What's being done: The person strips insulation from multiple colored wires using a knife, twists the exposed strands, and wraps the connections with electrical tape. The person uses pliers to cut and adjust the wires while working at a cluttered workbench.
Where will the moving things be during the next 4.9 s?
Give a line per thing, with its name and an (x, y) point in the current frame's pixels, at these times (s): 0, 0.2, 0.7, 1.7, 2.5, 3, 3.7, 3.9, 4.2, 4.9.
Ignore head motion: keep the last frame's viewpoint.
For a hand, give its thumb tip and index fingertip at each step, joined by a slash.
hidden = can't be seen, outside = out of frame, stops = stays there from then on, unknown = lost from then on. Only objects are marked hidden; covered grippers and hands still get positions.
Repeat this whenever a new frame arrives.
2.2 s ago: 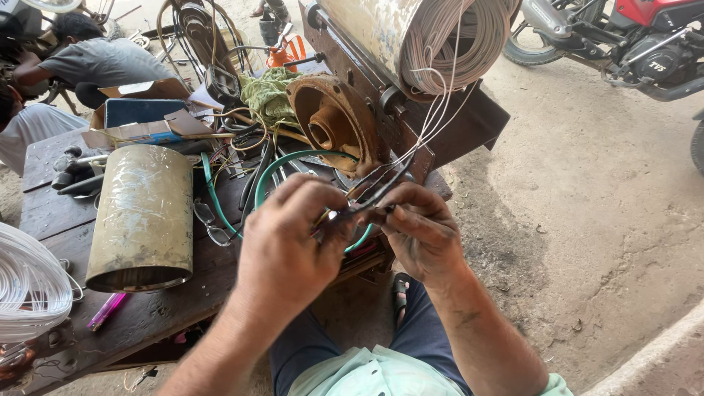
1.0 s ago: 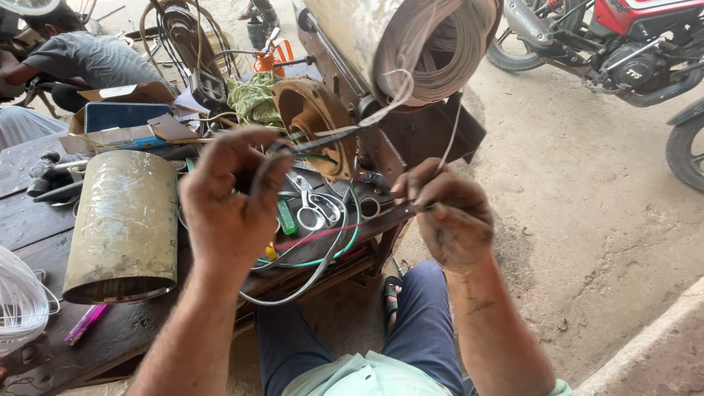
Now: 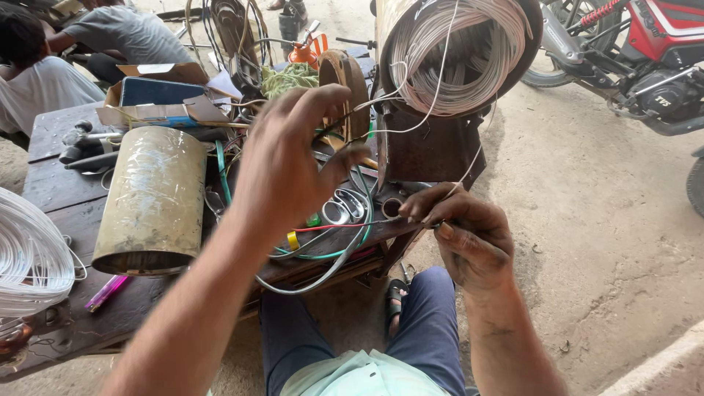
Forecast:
black electrical tape strip: (436, 225) (425, 229) (358, 227) (356, 230) (346, 256) (332, 222) (350, 221) (363, 250) (351, 235) (357, 247)
red wire spliced to white lead: (409, 220) (405, 228) (360, 224) (360, 225) (346, 243) (337, 240) (344, 235) (348, 236) (350, 230) (346, 234)
blue wire with black taped splice: (336, 123) (327, 146) stops
left hand: (373, 140)/(354, 107) (362, 242)/(357, 206) (340, 243)/(335, 219) (343, 242)/(348, 225) (327, 259)/(338, 239) (335, 248)/(329, 231) (330, 228)/(339, 235) (340, 251)/(339, 237) (343, 249)/(335, 231) (336, 250)/(336, 233)
right hand: (449, 232)/(433, 221) (438, 229)/(423, 220) (373, 232)/(369, 221) (359, 243)/(356, 235) (358, 274)/(350, 262) (337, 217)/(336, 215) (379, 260)/(365, 235) (377, 252)/(372, 223) (357, 251)/(348, 237) (384, 263)/(363, 251)

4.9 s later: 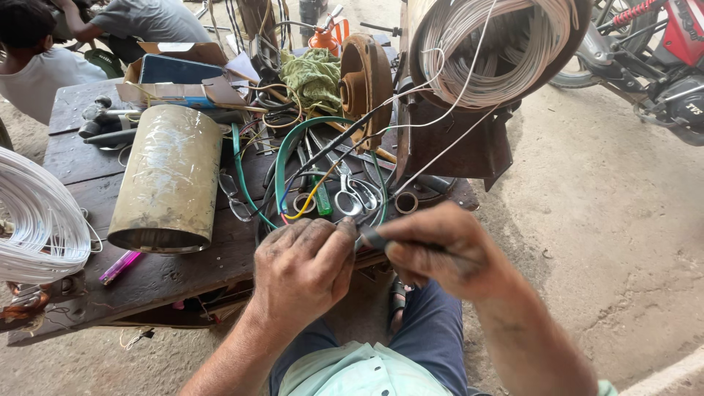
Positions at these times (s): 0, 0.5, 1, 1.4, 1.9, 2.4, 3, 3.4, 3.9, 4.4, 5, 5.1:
black electrical tape strip: (372, 239) (372, 252) (349, 208) (374, 218) (371, 219) (372, 225) (368, 231) (377, 231) (355, 202) (335, 180) (373, 228) (377, 231)
red wire spliced to white lead: (361, 225) (359, 220) (357, 227) (361, 215) (367, 215) (375, 219) (374, 222) (362, 216) (360, 220) (365, 208) (367, 218) (366, 216)
left hand: (350, 241)/(351, 223) (348, 236)/(343, 229) (352, 241)/(348, 227) (352, 231)/(345, 212) (357, 233)/(352, 214) (359, 213)/(358, 225) (359, 240)/(362, 225) (354, 233)/(353, 213) (354, 231)/(352, 223) (356, 226)/(355, 205) (358, 235)/(354, 219) (357, 234)/(350, 222)
right hand: (399, 257)/(379, 243) (399, 290)/(383, 272) (361, 211)/(351, 202) (386, 207)/(359, 203) (376, 240)/(377, 204) (378, 246)/(378, 208) (384, 234)/(368, 205) (398, 252)/(382, 247) (364, 199)/(354, 193) (385, 221)/(378, 193) (390, 244)/(377, 238) (398, 247)/(383, 242)

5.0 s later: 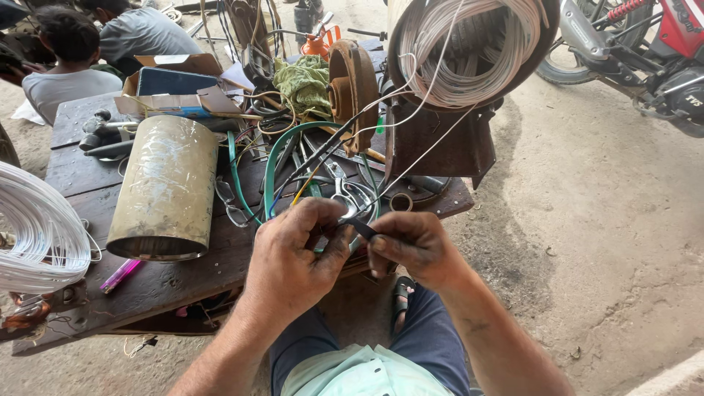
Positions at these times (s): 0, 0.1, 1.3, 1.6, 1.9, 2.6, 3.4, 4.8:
black electrical tape strip: (362, 229) (366, 232) (352, 220) (367, 230) (341, 191) (355, 212) (361, 193) (370, 203)
left hand: (346, 235)/(341, 219) (344, 234)/(337, 222) (346, 228)/(345, 206) (341, 222)/(333, 214) (341, 230)/(338, 219) (349, 225)/(347, 203) (351, 229)/(348, 218) (350, 228)/(347, 221)
right hand: (379, 243)/(366, 238) (387, 246)/(373, 242) (362, 232)/(348, 217) (385, 257)/(373, 248) (351, 188)/(340, 191) (363, 233)/(353, 195) (376, 198)/(365, 196) (385, 209)/(374, 209)

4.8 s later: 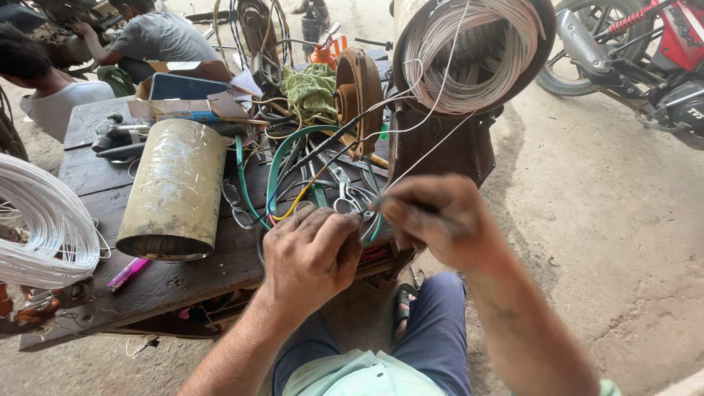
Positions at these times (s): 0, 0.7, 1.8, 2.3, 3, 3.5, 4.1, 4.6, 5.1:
black electrical tape strip: (374, 206) (366, 210) (376, 194) (373, 213) (370, 182) (375, 209) (396, 197) (393, 182) (387, 205)
red wire spliced to white lead: (363, 215) (369, 204) (366, 202) (372, 207) (374, 197) stops
left hand: (354, 231)/(351, 223) (357, 223)/(361, 200) (362, 214)/(358, 199) (365, 220)/(367, 206) (366, 224)/(367, 202) (367, 218)/(371, 201) (366, 221)/(362, 211) (371, 208)/(367, 192) (366, 215)/(367, 198)
right hand: (389, 212)/(378, 212) (374, 225)/(363, 196) (390, 189)/(376, 185) (380, 230)/(369, 206) (369, 178)/(376, 192) (392, 217)/(380, 194) (420, 207)/(405, 205) (404, 170)/(399, 179) (401, 219)/(385, 216)

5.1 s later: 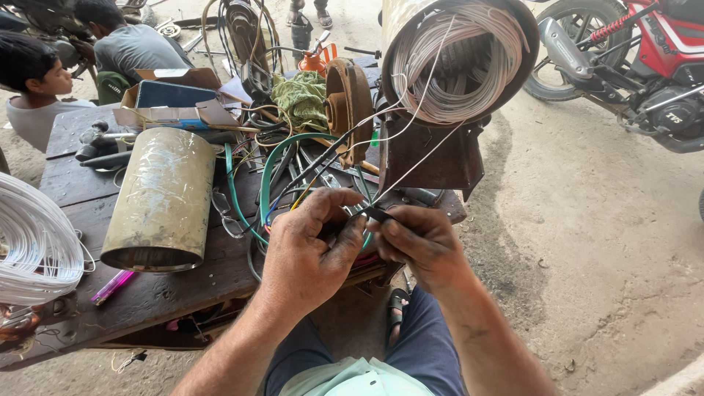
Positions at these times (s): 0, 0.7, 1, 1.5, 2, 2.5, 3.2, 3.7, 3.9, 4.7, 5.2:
black electrical tape strip: (377, 215) (365, 185) (378, 221) (384, 215) (354, 178) (370, 208) (334, 191) (344, 223) (372, 217) (350, 220) (353, 206)
left hand: (357, 225)/(357, 208) (363, 219)/(360, 198) (365, 224)/(365, 208) (362, 223)/(361, 210) (362, 226)/(361, 206) (363, 224)/(362, 207) (347, 200)/(344, 199) (346, 218)/(347, 193) (362, 225)/(365, 217) (346, 234)/(355, 193) (347, 206)/(342, 203)
right hand: (392, 228)/(376, 226) (377, 181)/(375, 182) (393, 218)/(385, 192) (403, 227)/(390, 224) (355, 182)/(369, 194) (388, 212)/(375, 192) (384, 214)/(372, 193) (393, 218)/(375, 203) (389, 216)/(378, 201) (387, 227)/(372, 207) (380, 215)/(369, 203)

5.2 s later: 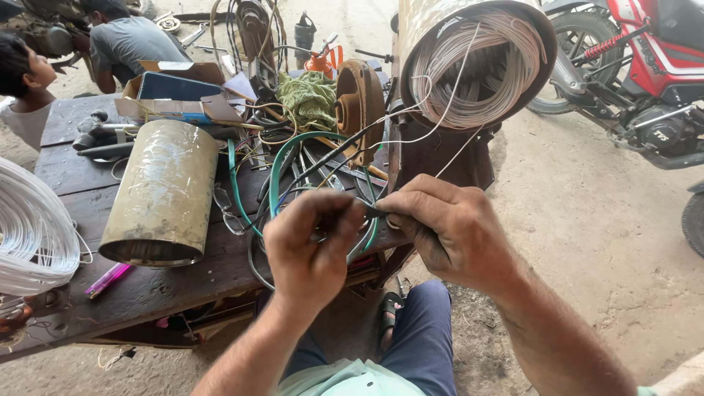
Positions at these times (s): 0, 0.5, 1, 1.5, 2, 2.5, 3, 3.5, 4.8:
black electrical tape strip: (365, 207) (363, 213) (364, 224) (370, 192) (366, 219) (372, 221) (366, 223) (363, 211) (364, 226)
red wire spliced to white lead: (374, 212) (369, 219) (371, 223) (375, 190) (374, 215) (374, 216) (370, 215) (370, 217) (367, 221)
left hand: (359, 207)/(354, 203) (362, 198)/(361, 192) (358, 228)/(363, 207) (424, 290)/(421, 287) (359, 232)/(364, 233) (360, 229)/(362, 225) (373, 246)/(371, 233) (355, 203)/(343, 201) (360, 253)/(370, 237)
right hand: (391, 217)/(381, 205) (389, 239)/(376, 209) (386, 230)/(379, 214) (384, 195)/(378, 185) (395, 214)/(385, 205) (395, 215)/(382, 207) (382, 210)/(377, 201) (377, 220)/(375, 204) (378, 219)/(370, 211)

